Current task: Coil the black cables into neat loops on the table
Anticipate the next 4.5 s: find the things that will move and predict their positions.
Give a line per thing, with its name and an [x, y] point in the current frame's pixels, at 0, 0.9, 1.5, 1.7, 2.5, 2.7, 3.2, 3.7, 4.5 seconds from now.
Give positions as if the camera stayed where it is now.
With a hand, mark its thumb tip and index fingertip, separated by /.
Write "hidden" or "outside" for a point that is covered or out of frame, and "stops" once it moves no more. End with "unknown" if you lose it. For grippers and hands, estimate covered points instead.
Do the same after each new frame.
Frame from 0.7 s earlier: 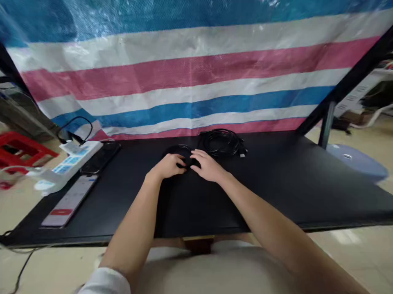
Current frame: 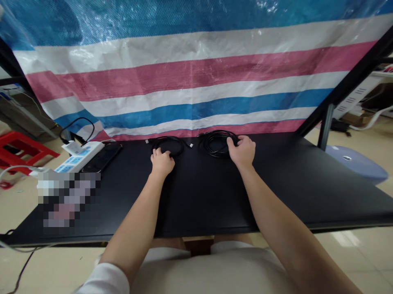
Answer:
black cable: [219, 142] [212, 139] [203, 144] [202, 143] [195, 143] [196, 142] [201, 137] [202, 137] [205, 138]
left hand: [171, 158]/[170, 153] [194, 158]/[191, 148] unknown
right hand: [228, 138]/[233, 139] [230, 138]/[227, 137] [248, 136]/[241, 138] [244, 137]/[238, 139] [236, 144]/[238, 147] [248, 138]/[249, 142] [274, 136]/[263, 139] [228, 139]/[242, 139] [236, 134]/[242, 139]

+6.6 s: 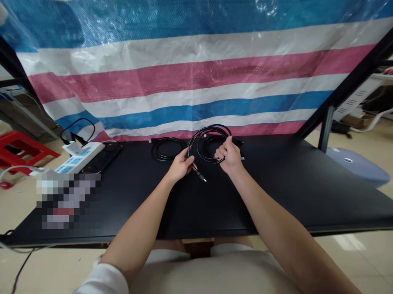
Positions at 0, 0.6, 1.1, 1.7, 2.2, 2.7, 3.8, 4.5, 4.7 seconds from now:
black cable: [209, 144] [198, 147] [197, 147] [196, 152] [198, 157] [196, 160] [187, 159] [165, 143] [164, 144]
left hand: [198, 154]/[195, 147] [188, 143]/[184, 154] [181, 139]/[183, 149] [180, 142]/[181, 151] [186, 154]/[186, 147] [185, 151]/[184, 147] [180, 147]/[177, 148] [160, 149]/[152, 142] [162, 153]/[158, 145]
right hand: [229, 132]/[227, 149] [209, 141]/[211, 157] [203, 144]/[204, 149] [208, 139]/[206, 152] [214, 134]/[211, 154] [204, 141]/[205, 153] [189, 155]/[198, 160] unknown

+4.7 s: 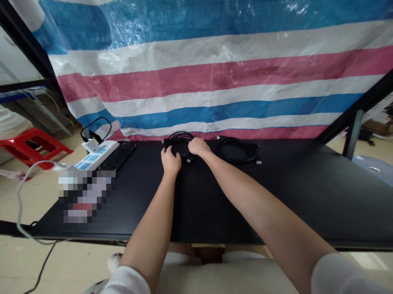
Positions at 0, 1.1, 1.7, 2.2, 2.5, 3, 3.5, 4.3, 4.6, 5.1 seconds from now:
black cable: [180, 145] [195, 149] stops
black cable: [237, 150] [237, 149] [236, 150] [243, 138] [229, 143] [217, 139] [206, 139] [211, 143] [213, 141] [207, 141]
left hand: [177, 153]/[174, 145] [189, 155]/[191, 152] [193, 156]/[194, 153] [191, 151]/[186, 142] [211, 160]/[207, 148] [180, 139]/[183, 151] [159, 141]/[165, 150] [142, 149]/[145, 153] [153, 143]/[156, 143] [166, 143]/[170, 147]
right hand: [190, 145]/[189, 146] [241, 147]/[237, 147] [247, 152]/[252, 150] [269, 140]/[263, 135] [249, 141]/[244, 137] [278, 140]/[264, 136] [246, 152]/[247, 147] [304, 151]/[295, 157] [295, 139]/[283, 145] [237, 144]/[242, 150]

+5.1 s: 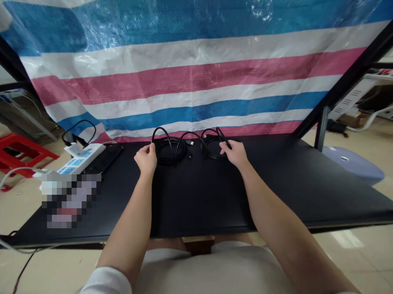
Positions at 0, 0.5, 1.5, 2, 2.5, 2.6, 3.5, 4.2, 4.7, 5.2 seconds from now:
black cable: [192, 140] [202, 141] [208, 139] [201, 152] [192, 148] [187, 151] [166, 147] [171, 148] stops
left hand: [150, 145]/[155, 148] [163, 144]/[162, 153] [180, 147]/[180, 152] [193, 155]/[189, 152] [183, 142]/[176, 154] [175, 138]/[170, 153] [164, 154]/[154, 145] [175, 160]/[181, 154] [177, 158]/[180, 155] [173, 153]/[175, 150]
right hand: [217, 142]/[222, 147] [211, 145]/[226, 144] [213, 143]/[221, 148] [210, 139]/[219, 153] [199, 146]/[206, 155] [196, 150]/[201, 155] [178, 147]/[178, 150] [207, 143]/[205, 145] [232, 147]/[235, 145] [234, 146]/[233, 146]

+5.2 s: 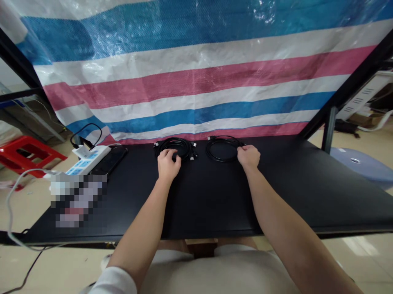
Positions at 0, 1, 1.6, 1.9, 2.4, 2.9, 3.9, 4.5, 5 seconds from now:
black cable: [223, 149] [215, 148] [203, 157] [203, 154] [202, 142] [202, 144] [197, 144] [201, 141] [204, 140]
left hand: [176, 155]/[178, 152] [180, 145]/[177, 159] [169, 141]/[169, 158] [163, 139]/[168, 155] [117, 154]/[127, 159] [116, 145]/[127, 158] [141, 139]/[147, 148] stops
right hand: [238, 148]/[237, 148] [265, 134]/[247, 136] [227, 154]/[222, 150] [236, 151]/[233, 148] [270, 142]/[270, 148] [272, 143]/[273, 147] [226, 145]/[243, 142] [237, 137]/[249, 141] [254, 130]/[252, 143]

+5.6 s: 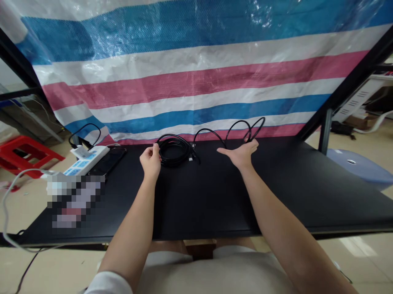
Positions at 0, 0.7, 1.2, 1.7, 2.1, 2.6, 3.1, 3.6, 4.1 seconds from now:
black cable: [212, 137] [217, 144] [214, 145] [207, 150] [201, 154] [196, 158] [189, 156] [172, 146] [167, 147]
left hand: [157, 140]/[158, 151] [160, 145]/[161, 154] [168, 147]/[169, 157] [184, 149]/[182, 150] [193, 156]/[189, 161] [190, 154]/[184, 160] [180, 146]/[172, 159] [159, 150]/[153, 145] [167, 156]/[163, 152]
right hand: [221, 148]/[244, 140] [250, 132]/[246, 146] [235, 133]/[235, 147] [214, 142]/[221, 151] [204, 153]/[217, 161] [201, 153]/[209, 159] [198, 155]/[200, 153] [187, 149]/[186, 148] [172, 147]/[173, 146]

